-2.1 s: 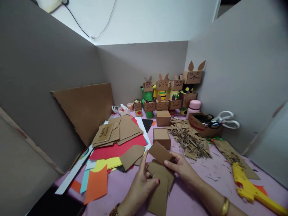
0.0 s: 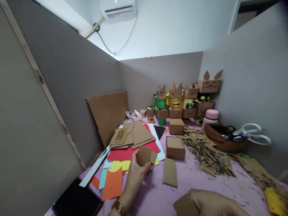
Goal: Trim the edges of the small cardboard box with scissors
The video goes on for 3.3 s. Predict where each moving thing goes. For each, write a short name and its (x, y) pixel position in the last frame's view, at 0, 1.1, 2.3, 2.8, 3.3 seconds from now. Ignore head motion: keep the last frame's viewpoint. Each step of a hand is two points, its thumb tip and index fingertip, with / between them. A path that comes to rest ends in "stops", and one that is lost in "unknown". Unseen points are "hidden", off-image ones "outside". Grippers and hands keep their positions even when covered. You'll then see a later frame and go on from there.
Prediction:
bunch of small cardboard pieces: (147, 157) (147, 155) (139, 150) stops
narrow cardboard piece: (170, 172) (170, 172) hidden (220, 155) (213, 149)
left hand: (150, 160)/(140, 150) (147, 157)/(143, 150) (140, 150)/(137, 147) stops

